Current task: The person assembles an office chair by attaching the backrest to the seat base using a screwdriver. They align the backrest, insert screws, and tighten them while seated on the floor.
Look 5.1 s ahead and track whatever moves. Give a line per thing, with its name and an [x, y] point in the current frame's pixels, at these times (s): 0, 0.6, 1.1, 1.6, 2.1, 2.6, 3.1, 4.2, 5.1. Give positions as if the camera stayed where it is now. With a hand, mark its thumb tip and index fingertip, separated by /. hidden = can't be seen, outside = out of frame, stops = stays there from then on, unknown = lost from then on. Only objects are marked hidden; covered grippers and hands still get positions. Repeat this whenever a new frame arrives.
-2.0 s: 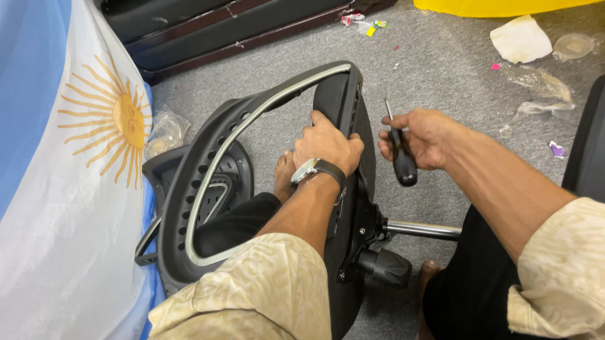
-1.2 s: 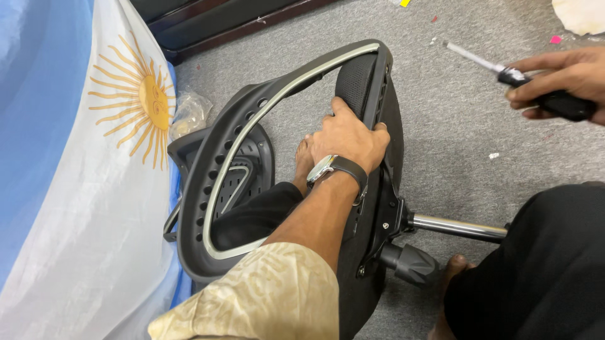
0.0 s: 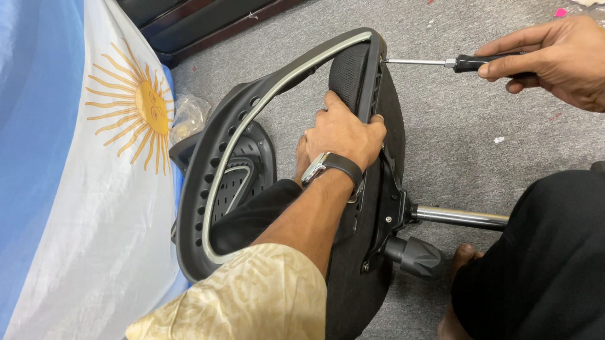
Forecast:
black-handled screwdriver: [468, 63] [468, 64] [471, 64] [469, 60] [472, 46] [471, 59] [477, 53] [471, 61] [475, 45]
right hand: [489, 69]/[485, 58] [491, 69]/[485, 59] [504, 76]/[501, 53] [496, 50]/[495, 55] [505, 41]/[506, 32] [506, 63]/[502, 59] [512, 52]/[508, 41] [509, 42]/[513, 78] [517, 38]/[516, 28]

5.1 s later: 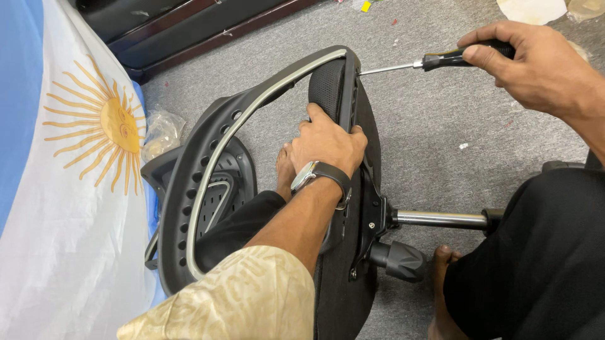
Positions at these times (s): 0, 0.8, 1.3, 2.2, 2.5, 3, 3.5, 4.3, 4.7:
black-handled screwdriver: [437, 61] [437, 65] [434, 78] [434, 85] [436, 71] [434, 70] [436, 66] [436, 75] [437, 61]
left hand: [357, 130]/[312, 113] [357, 133]/[313, 117] [358, 134]/[310, 110] [358, 134]/[314, 113] [357, 133]/[314, 114] [356, 133]/[316, 115] [367, 112]/[292, 94] [354, 115]/[319, 97] [356, 115]/[321, 98]
right hand: [471, 55]/[470, 46] [457, 76]/[462, 48] [462, 66]/[482, 97] [464, 66]/[482, 110] [468, 87]/[478, 63] [457, 65]/[472, 78] [457, 77]/[467, 60] [475, 68]/[483, 72] [468, 61]/[467, 45]

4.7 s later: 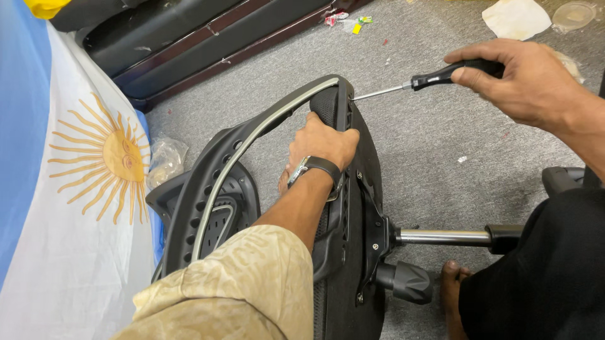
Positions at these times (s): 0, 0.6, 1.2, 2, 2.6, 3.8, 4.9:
black-handled screwdriver: [426, 80] [424, 94] [423, 87] [421, 87] [418, 107] [421, 90] [417, 94]
black office chair with loop armrest: [352, 217] [349, 219] [346, 222] [344, 219] [345, 217] [340, 223] [339, 221]
left hand: [351, 137]/[316, 121] [348, 137]/[313, 121] [344, 138]/[313, 123] [344, 136]/[310, 116] [343, 135]/[314, 119] [354, 116]/[301, 113] [341, 119]/[314, 111]
right hand: [457, 80]/[454, 63] [446, 94]/[471, 109] [453, 85]/[452, 80] [451, 102]/[458, 79] [434, 96]/[453, 130] [441, 103]/[448, 86] [431, 111]/[435, 91]

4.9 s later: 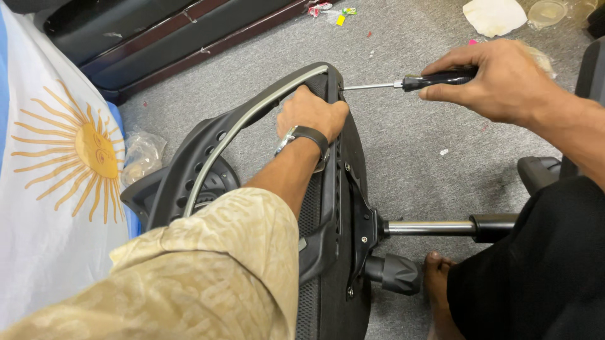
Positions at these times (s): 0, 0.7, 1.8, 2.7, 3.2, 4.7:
left hand: [341, 107]/[312, 100] [341, 112]/[318, 104] [339, 123]/[316, 110] [341, 122]/[315, 108] [345, 121]/[319, 111] [346, 122]/[317, 111]
right hand: [431, 99]/[434, 79] [425, 80]/[444, 99] [419, 79]/[427, 71] [423, 91]/[424, 73] [430, 76]/[446, 101] [426, 84]/[427, 72]

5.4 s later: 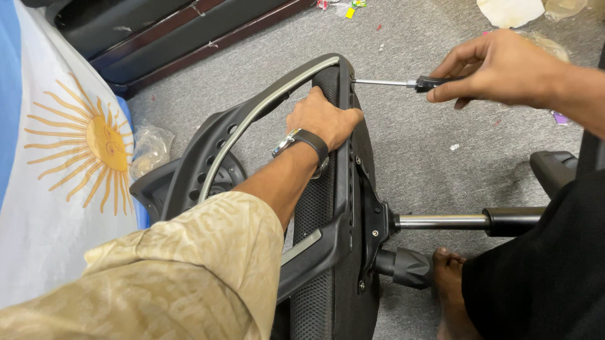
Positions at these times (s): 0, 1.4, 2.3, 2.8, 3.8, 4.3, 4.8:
black-handled screwdriver: [427, 85] [431, 72] [431, 69] [427, 71] [430, 77] [425, 76] [436, 80]
right hand: [440, 97]/[444, 89] [437, 84]/[434, 65] [443, 85]/[441, 66] [439, 72]/[445, 70] [439, 86]/[444, 76] [424, 76]/[436, 80] [431, 81]/[442, 91]

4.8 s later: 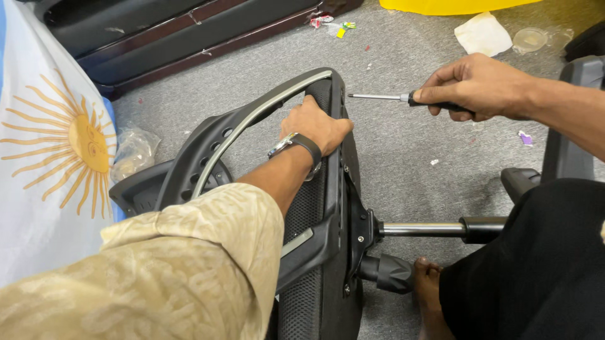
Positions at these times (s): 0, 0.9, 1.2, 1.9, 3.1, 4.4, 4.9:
black-handled screwdriver: [418, 98] [377, 175] [378, 165] [388, 151] outside outside outside
black office chair with loop armrest: [335, 212] [339, 226] [339, 217] [352, 216] [379, 230] stops
left hand: [347, 126]/[312, 109] [347, 136]/[301, 115] [351, 137]/[292, 99] [352, 219]/[335, 157] outside outside outside
right hand: [414, 99]/[423, 108] [339, 199]/[354, 192] [343, 187]/[357, 179] [355, 171]/[367, 165] outside outside outside

